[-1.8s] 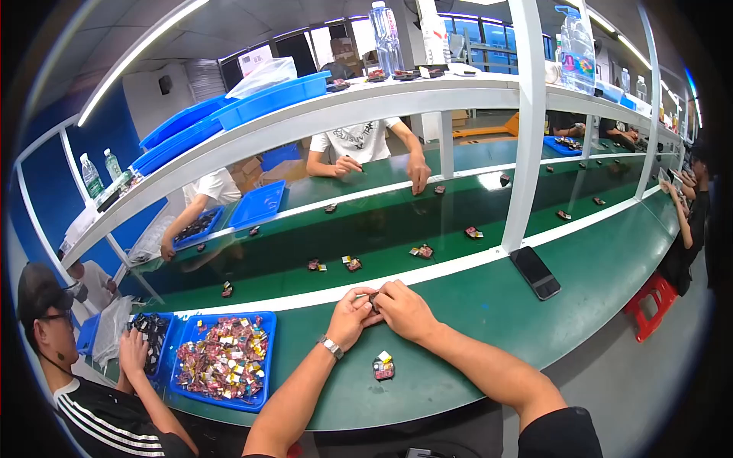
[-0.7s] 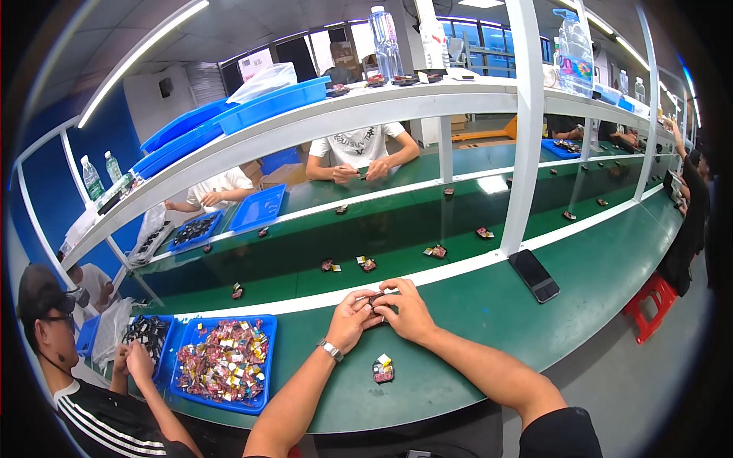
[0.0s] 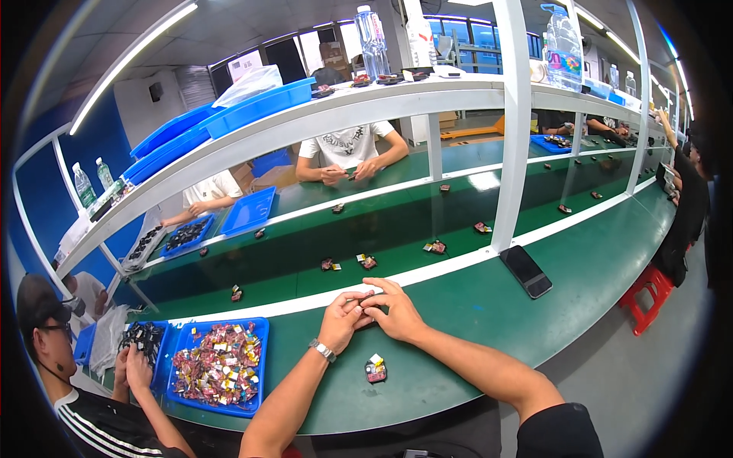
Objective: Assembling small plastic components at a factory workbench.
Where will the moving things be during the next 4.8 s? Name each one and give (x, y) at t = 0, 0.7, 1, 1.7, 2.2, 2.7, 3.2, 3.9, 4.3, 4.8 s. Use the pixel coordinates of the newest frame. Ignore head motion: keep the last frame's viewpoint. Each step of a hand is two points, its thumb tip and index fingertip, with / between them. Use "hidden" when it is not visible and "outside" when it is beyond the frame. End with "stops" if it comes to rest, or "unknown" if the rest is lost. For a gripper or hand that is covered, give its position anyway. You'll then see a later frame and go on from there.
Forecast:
small black casing with red circuit board: (365, 301) (364, 298) (366, 298) (380, 285) (403, 261) stops
small black casing with red circuit board: (435, 247) (435, 247) (435, 247) (435, 247) (459, 239) (371, 301) (344, 309) (355, 305) (358, 306) (364, 304)
right hand: (367, 311)/(363, 305) (371, 308)/(369, 302) (370, 308)/(369, 303) (374, 300)/(372, 286) (460, 242)/(471, 227) (402, 303)/(384, 265) (375, 309)/(365, 295) (378, 311)/(377, 305) (377, 315)/(374, 312) (374, 312)/(371, 306)

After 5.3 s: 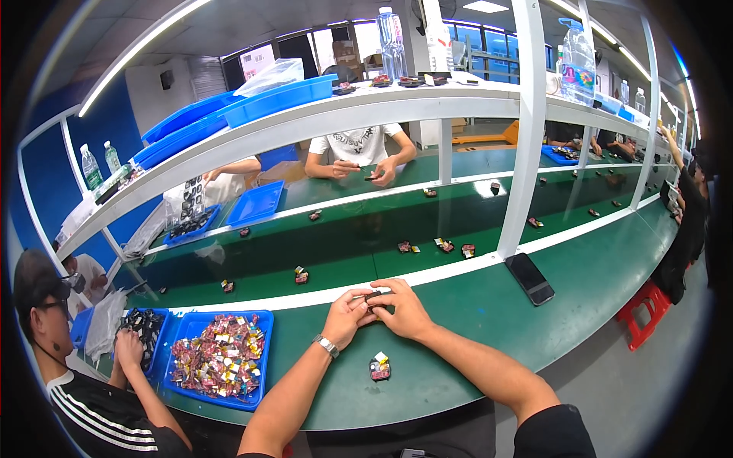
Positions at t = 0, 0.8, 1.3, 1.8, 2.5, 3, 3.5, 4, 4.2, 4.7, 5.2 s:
small black casing with red circuit board: (373, 299) (369, 298) (374, 300) (388, 257) stops
small black casing with red circuit board: (444, 245) (444, 245) (444, 245) (444, 245) (445, 225) (430, 239) (384, 334) (398, 340) stops
small black casing with red circuit board: (408, 247) (408, 247) (408, 247) (408, 247) (408, 247) (423, 242) (376, 336) (385, 336) stops
small black casing with red circuit board: (301, 275) (301, 275) (301, 275) (301, 275) (301, 275) (301, 275) (301, 275) (346, 268) (330, 301) (354, 302) (350, 301)
left hand: (367, 302)/(370, 292) (367, 303)/(369, 292) (368, 304)/(372, 293) (365, 297)/(364, 282) (367, 301)/(368, 287) (370, 302)/(373, 288) (351, 295)/(353, 287) (333, 285)/(332, 283) (329, 281)/(342, 285) (353, 297)/(362, 284) (360, 303)/(365, 289)
right hand: (376, 311)/(371, 305) (378, 307)/(376, 301) (379, 306)/(377, 300) (383, 269)/(385, 256) (446, 233)/(452, 221) (432, 250)/(436, 237) (390, 343)/(380, 318) (356, 275)/(363, 257) (363, 300)/(351, 274) (375, 310)/(364, 302) (372, 308)/(372, 304)

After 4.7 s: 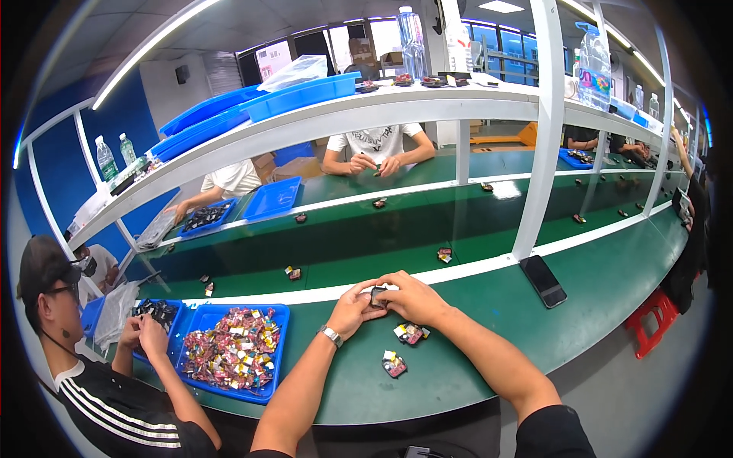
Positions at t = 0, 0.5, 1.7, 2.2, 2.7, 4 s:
right hand: (391, 307)/(381, 299) (388, 305)/(388, 301) (378, 306)/(376, 300) (376, 304)/(373, 297) (376, 304)/(369, 296) (380, 299)/(381, 295)

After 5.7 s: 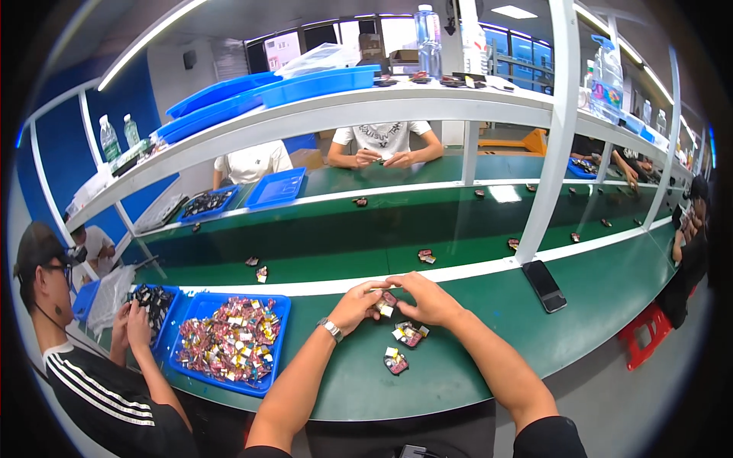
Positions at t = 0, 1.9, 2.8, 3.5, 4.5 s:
right hand: (399, 308)/(389, 286) (386, 301)/(384, 295) (386, 300)/(380, 295) (387, 296)/(389, 291) (391, 296)/(388, 288)

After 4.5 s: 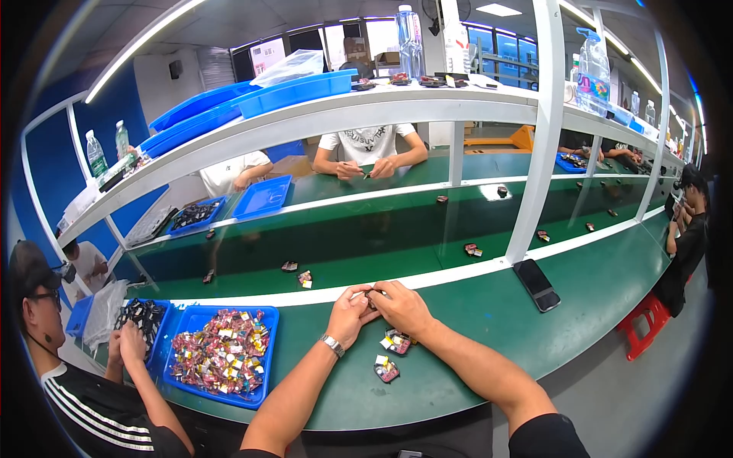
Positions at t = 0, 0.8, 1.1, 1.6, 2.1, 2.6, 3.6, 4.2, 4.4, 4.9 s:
small black casing with red circuit board: (371, 299) (391, 260) (411, 253) stops
small black casing with red circuit board: (305, 279) (305, 279) (292, 279) (329, 309) (359, 308) (365, 302) (371, 299) stops
left hand: (366, 298)/(369, 288) (316, 282)/(314, 277) (307, 283)/(304, 282) (354, 290)/(364, 290) (359, 299)/(365, 288) (364, 302)/(367, 287) (369, 308)/(371, 292) (362, 301)/(368, 290) stops
right hand: (381, 303)/(377, 296) (389, 262)/(397, 248) (316, 284)/(335, 265) (367, 307)/(358, 282) (377, 306)/(376, 300) (376, 305)/(373, 300) (375, 310)/(376, 307) (372, 307)/(372, 302) stops

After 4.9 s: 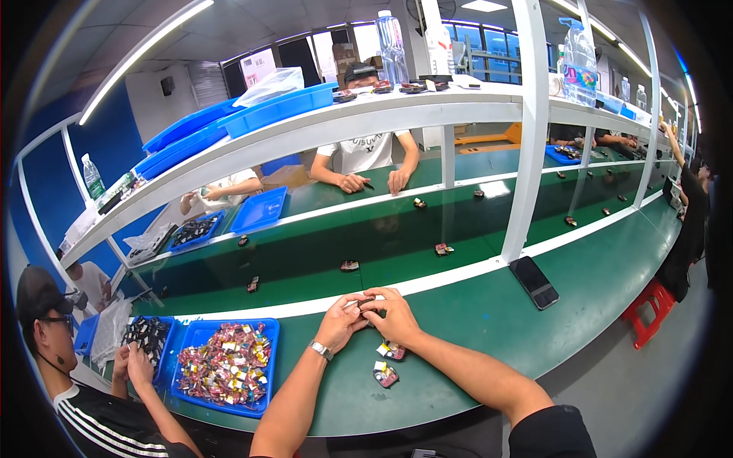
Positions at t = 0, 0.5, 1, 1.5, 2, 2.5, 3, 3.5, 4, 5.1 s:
small black casing with red circuit board: (365, 306) (366, 305) (367, 310) (359, 313) (362, 309) (379, 305) (373, 289) (362, 283) stops
small black casing with red circuit board: (349, 266) (349, 266) (349, 266) (349, 266) (349, 266) (349, 266) (349, 266) (390, 257) (351, 319) (353, 309)
right hand: (367, 315)/(364, 309) (367, 315)/(361, 309) (367, 307)/(365, 302) (368, 311)/(365, 306) (367, 309)/(366, 306) (367, 310)/(364, 303) (372, 288)/(373, 277) (398, 263)/(401, 245) (383, 317)/(373, 295) (389, 313)/(372, 305)

